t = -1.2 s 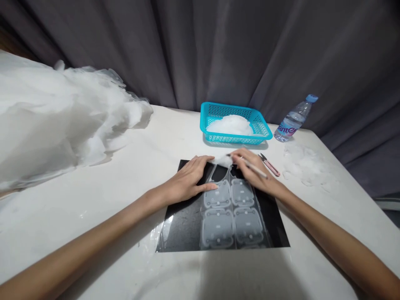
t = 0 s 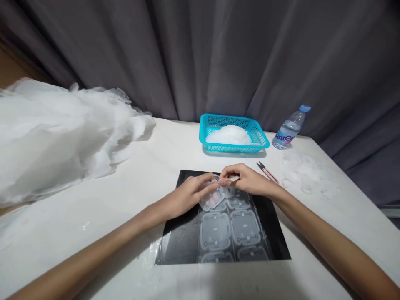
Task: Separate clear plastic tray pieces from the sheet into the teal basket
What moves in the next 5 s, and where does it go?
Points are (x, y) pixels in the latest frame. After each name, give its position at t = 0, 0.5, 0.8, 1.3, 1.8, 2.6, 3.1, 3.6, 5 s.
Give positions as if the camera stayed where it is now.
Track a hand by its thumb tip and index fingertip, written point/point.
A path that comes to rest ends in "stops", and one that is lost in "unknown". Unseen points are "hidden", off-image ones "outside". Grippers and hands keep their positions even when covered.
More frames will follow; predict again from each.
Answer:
white pen-shaped craft knife: (232, 179) (229, 180) (237, 167) (246, 181) (250, 164) (254, 146) (262, 138) (268, 137) (282, 188)
clear plastic tray piece: (211, 197) (215, 192) (212, 194) (215, 188) (219, 181) (248, 136) (252, 134) (255, 133) hidden
left hand: (220, 184)/(217, 191) (225, 214)/(223, 222) (218, 180)/(212, 188) (215, 178)/(214, 182) (216, 177)/(216, 175) (220, 213)/(231, 194) (217, 209)/(233, 193) (224, 220)/(233, 192) (222, 216)/(234, 189)
right hand: (220, 184)/(222, 186) (223, 181)/(222, 181) (228, 158)/(225, 160) (225, 180)/(226, 183) (226, 178)/(222, 171) (254, 139)/(254, 130) (260, 137)/(261, 131) (260, 131)/(263, 131) (270, 176)/(256, 187)

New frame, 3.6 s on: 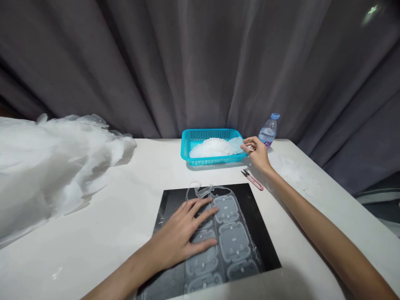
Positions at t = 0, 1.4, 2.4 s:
white pen-shaped craft knife: (249, 148) (263, 198) (260, 220)
left hand: (214, 241)/(220, 209) (210, 237)/(220, 205) (228, 232)/(227, 209)
right hand: (240, 143)/(244, 142) (249, 188)/(241, 200) (239, 223)/(233, 225)

